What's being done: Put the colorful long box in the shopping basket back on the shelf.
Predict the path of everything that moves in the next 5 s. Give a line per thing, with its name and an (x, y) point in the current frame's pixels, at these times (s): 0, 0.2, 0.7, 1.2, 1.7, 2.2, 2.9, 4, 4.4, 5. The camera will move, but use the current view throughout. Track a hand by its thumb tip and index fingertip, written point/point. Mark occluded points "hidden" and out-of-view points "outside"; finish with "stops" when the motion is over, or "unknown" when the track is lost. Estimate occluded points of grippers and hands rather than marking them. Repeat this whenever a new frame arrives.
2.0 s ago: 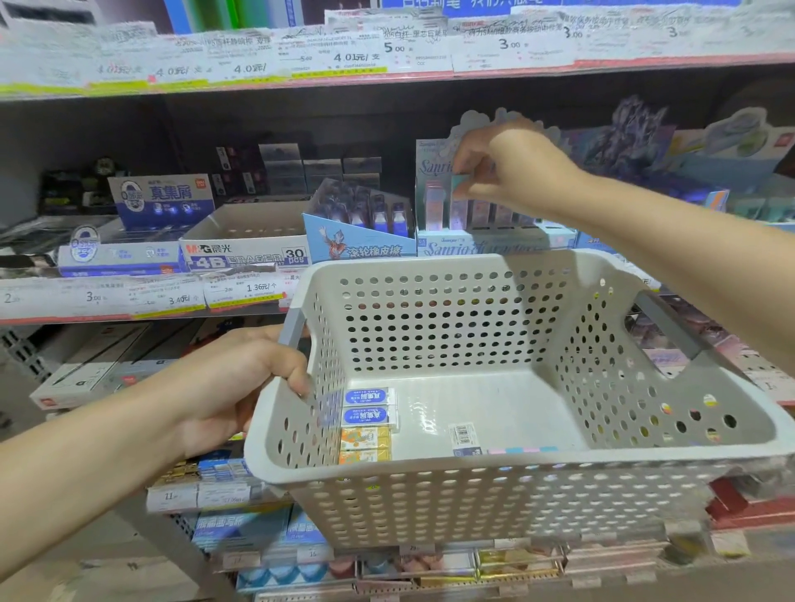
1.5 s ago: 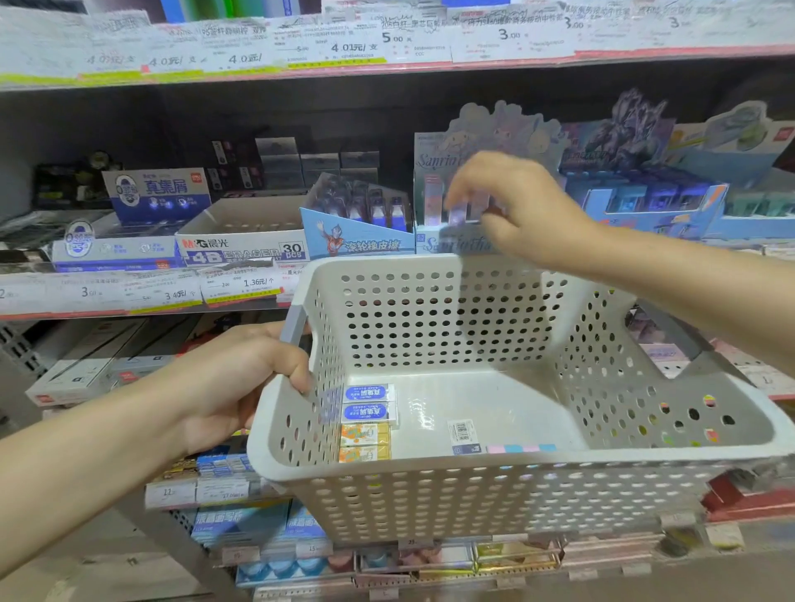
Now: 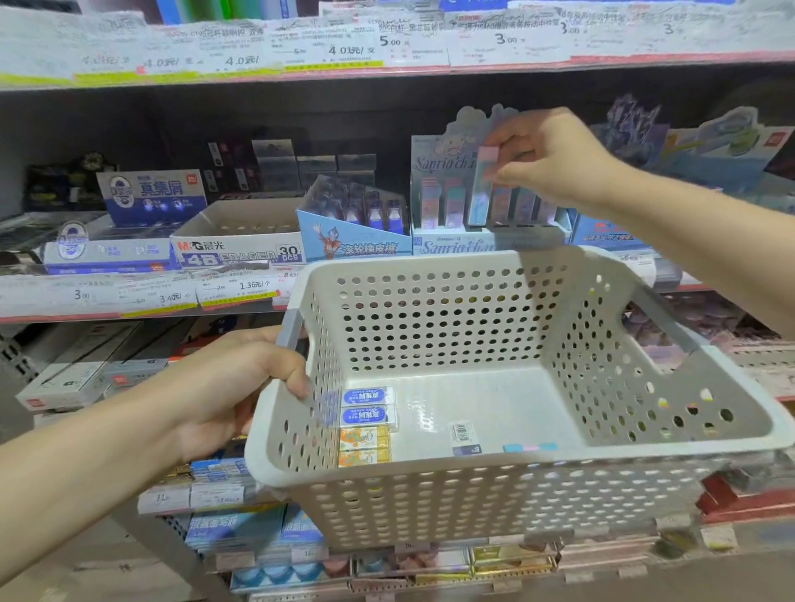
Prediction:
pastel pink and blue long box: (482, 187) (482, 191) (482, 202) stops
pastel teal and purple long box: (512, 448) (512, 447) (513, 446) (517, 446) (517, 453) (512, 456) (520, 192) (507, 207) stops
pastel pink and blue long box: (530, 447) (530, 445) (531, 445) (535, 445) (535, 452) (537, 459) (540, 448) (540, 448) (542, 465) (545, 463)
pastel teal and purple long box: (548, 446) (548, 446) (548, 444) (550, 444) (550, 452) (547, 458) (556, 448) (555, 447) (556, 463) (564, 464)
left hand: (301, 405)/(346, 363) (301, 405)/(344, 362) (305, 395)/(339, 351) (308, 394)/(341, 355) (305, 405)/(346, 367) (310, 408)/(352, 374) (312, 404)/(352, 361) (311, 390)/(335, 356) (316, 404)/(355, 363) (319, 405)/(361, 362)
right hand: (490, 179)/(482, 153) (485, 182)/(479, 162) (528, 189)/(487, 159) (528, 195)/(482, 182) (509, 414)/(500, 425) (508, 464)/(501, 453) (518, 170)/(510, 163) (513, 227)/(481, 223) (535, 441)/(531, 452) (539, 452)/(534, 448)

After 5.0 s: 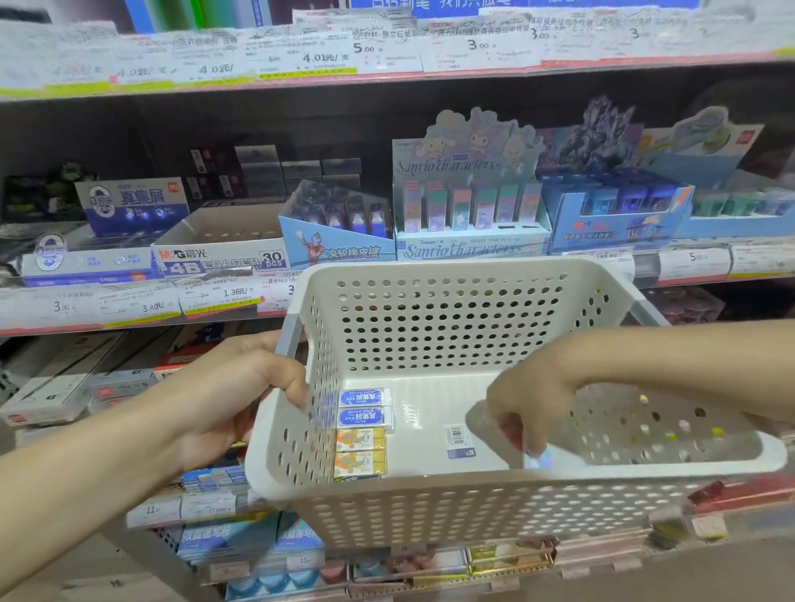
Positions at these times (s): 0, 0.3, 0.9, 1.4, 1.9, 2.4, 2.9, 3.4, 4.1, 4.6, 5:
white perforated plastic basket: (470, 402) (480, 406) (480, 399) (477, 396) (471, 393) (465, 396) (497, 409) (492, 411) (495, 403) (488, 397) (491, 398)
pastel pink and blue long box: (530, 460) (497, 268) (513, 195) (508, 204) stops
pastel teal and purple long box: (547, 460) (556, 463) (556, 452) (550, 447) (543, 449) (533, 450) (577, 474) (577, 477) (555, 200) (549, 192) (541, 201)
pair of small blue boxes: (363, 407) (372, 412) (372, 406) (367, 406) (361, 407) (355, 410) (389, 413) (386, 409) stops
pair of small yellow boxes: (360, 452) (369, 457) (369, 450) (365, 449) (359, 450) (353, 453) (385, 457) (381, 453) stops
left hand: (303, 411)/(346, 366) (305, 416)/(351, 374) (307, 407)/(352, 363) (304, 397)/(332, 357) (296, 400)/(330, 353) (290, 401)/(323, 352) (325, 418)/(366, 377) (327, 421)/(372, 378) (325, 425)/(373, 368) (324, 399)/(352, 354) (324, 397)/(352, 351)
right hand: (526, 449)/(521, 446) (504, 255)/(498, 258) (522, 172)/(514, 164) (533, 182)/(497, 174) (540, 200)/(504, 175) (539, 203)/(499, 174) (563, 429)/(542, 444) (578, 473)/(582, 462) (556, 182)/(550, 167) (553, 175)/(537, 168) (535, 190)/(538, 170)

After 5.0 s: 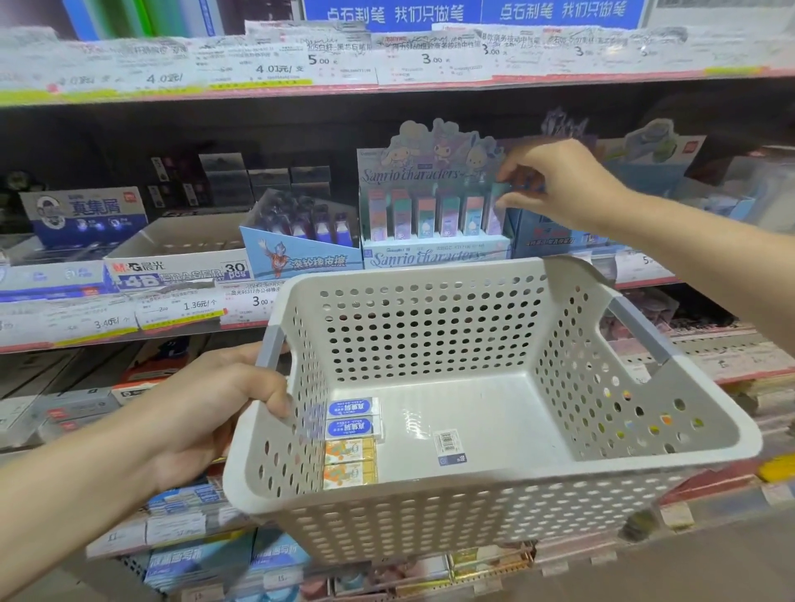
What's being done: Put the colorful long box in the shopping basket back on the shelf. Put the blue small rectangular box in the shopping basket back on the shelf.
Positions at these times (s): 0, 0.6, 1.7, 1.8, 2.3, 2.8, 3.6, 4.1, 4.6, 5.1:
white perforated plastic basket: (456, 405) (458, 405) (266, 488) (193, 514) outside outside (15, 481) outside outside outside
pastel teal and purple long box: (498, 210) (498, 215) (392, 246) hidden hidden hidden hidden hidden hidden hidden
pair of small blue boxes: (353, 417) (353, 419) (209, 475) (168, 490) (20, 547) outside (40, 241) (60, 241) (73, 243) (10, 255)
pair of small yellow boxes: (350, 462) (353, 463) (114, 577) outside outside outside outside outside outside outside
left hand: (285, 411)/(318, 362) (285, 424)/(331, 379) (3, 549)/(114, 462) outside/(40, 484) outside outside outside outside outside outside
right hand: (496, 198)/(499, 179) (543, 189)/(499, 184) (218, 507)/(209, 461) (167, 522)/(160, 477) outside/(1, 541) outside (41, 265)/(75, 243) (46, 254)/(61, 238) (43, 253)/(75, 239) outside

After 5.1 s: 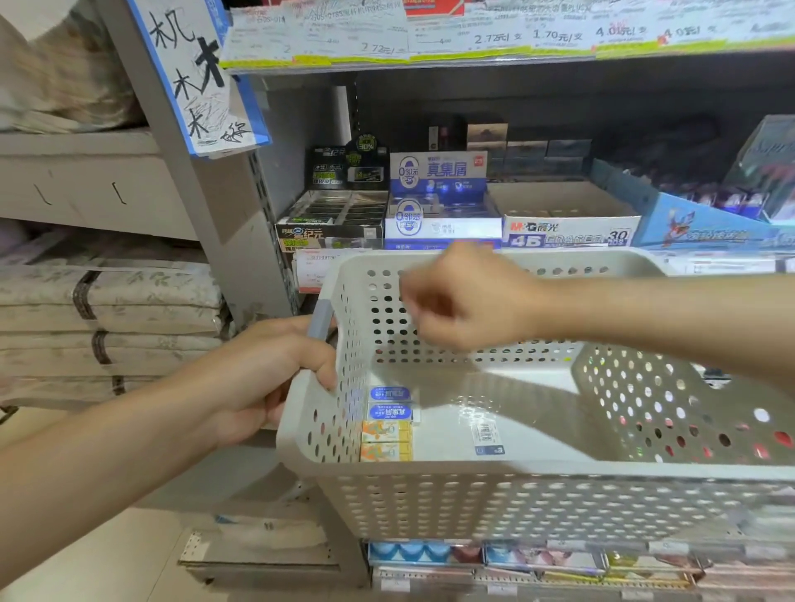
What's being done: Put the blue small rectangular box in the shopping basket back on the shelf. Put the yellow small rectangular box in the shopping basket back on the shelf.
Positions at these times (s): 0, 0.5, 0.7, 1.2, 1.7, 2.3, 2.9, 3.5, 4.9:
white perforated plastic basket: (513, 401) (528, 409) (531, 410) (535, 405) (524, 401) (521, 397) (525, 397) (551, 406) (546, 409)
pair of small blue boxes: (391, 402) (403, 400) (405, 399) (420, 375) (452, 227) (469, 200) (471, 204) stops
pair of small yellow boxes: (386, 442) (397, 449) (398, 451) (406, 443) (397, 442) (397, 440) (401, 440) (419, 443) (406, 446)
left hand: (330, 396)/(375, 351) (344, 404)/(390, 353) (347, 405)/(393, 357) (354, 397)/(397, 348) (347, 398)/(388, 348) (342, 396)/(386, 344) (349, 397)/(391, 345) (373, 402)/(412, 353) (370, 407)/(409, 354)
right hand: (412, 308)/(417, 321) (432, 421)/(416, 393) (438, 414)/(427, 393) (434, 411)/(435, 367) (469, 264)/(456, 232) (480, 205)/(484, 197) (466, 200)/(468, 204) (420, 450)/(407, 407) (409, 441)/(394, 409)

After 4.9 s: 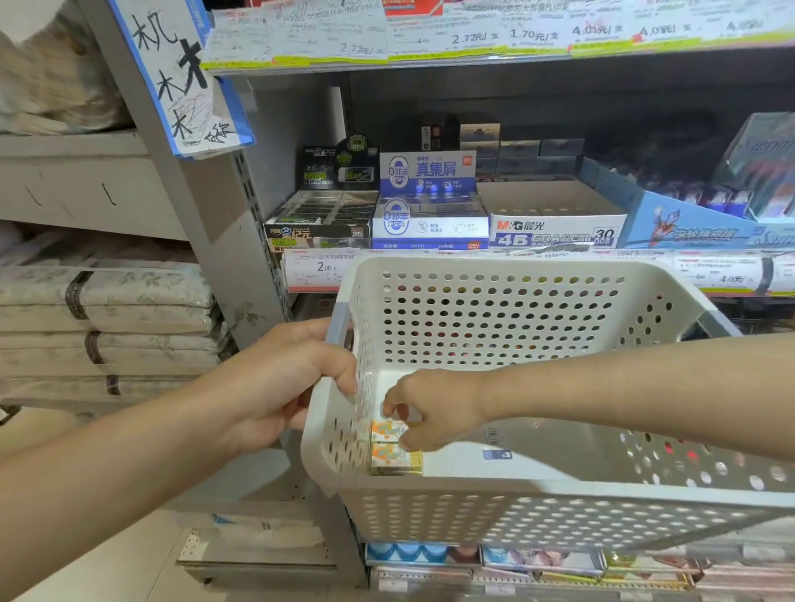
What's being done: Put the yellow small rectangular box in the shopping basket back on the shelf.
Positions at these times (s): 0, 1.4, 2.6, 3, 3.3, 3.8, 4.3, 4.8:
white perforated plastic basket: (524, 406) (537, 397) (529, 383) (529, 381) (528, 383) (531, 388) (535, 393) (529, 396)
pair of small yellow boxes: (394, 444) (404, 415) hidden (506, 200) (506, 202) hidden hidden hidden
pair of small yellow boxes: hidden (410, 446) (411, 427) (411, 426) (411, 427) (410, 431) (405, 436) (399, 436)
left hand: (349, 404)/(392, 352) (360, 391)/(397, 346) (356, 389)/(395, 338) (356, 393)/(396, 337) (350, 384)/(394, 341) (353, 381)/(397, 340) (360, 381)/(400, 340) (359, 389)/(395, 345)
right hand: (396, 439)/(382, 408) (417, 432)/(424, 396) (512, 198)/(526, 191) (510, 210)/(491, 206) (500, 209)/(486, 203) (474, 164)/(466, 179) (406, 447)/(405, 402) (409, 446)/(402, 398)

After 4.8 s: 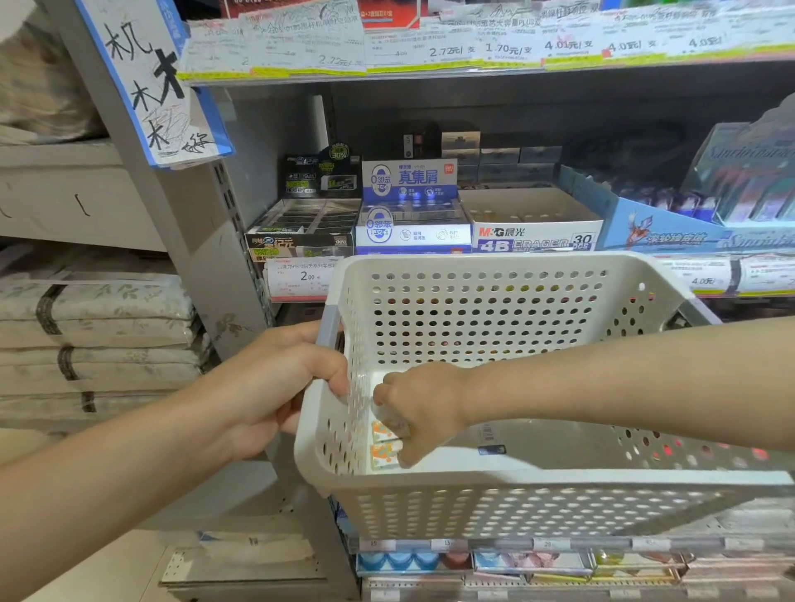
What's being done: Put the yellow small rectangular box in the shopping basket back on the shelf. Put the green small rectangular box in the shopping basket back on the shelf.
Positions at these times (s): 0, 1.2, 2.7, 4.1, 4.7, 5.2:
white perforated plastic basket: (514, 401) (511, 400) (533, 395) (491, 411) (446, 415) (409, 417)
pair of small yellow boxes: (388, 444) (482, 215) hidden hidden hidden hidden
small green and black box: hidden hidden hidden (366, 492) (334, 495) (312, 491)
left hand: (345, 399)/(380, 354) (336, 404)/(381, 355) (354, 397)/(401, 348) (320, 419)/(365, 359) (283, 423)/(319, 373) (243, 431)/(290, 371)
right hand: (397, 455)/(389, 406) (494, 243)/(500, 221) (528, 212)/(505, 216) (393, 451)/(388, 434) (324, 505)/(331, 473) (312, 493)/(323, 471)

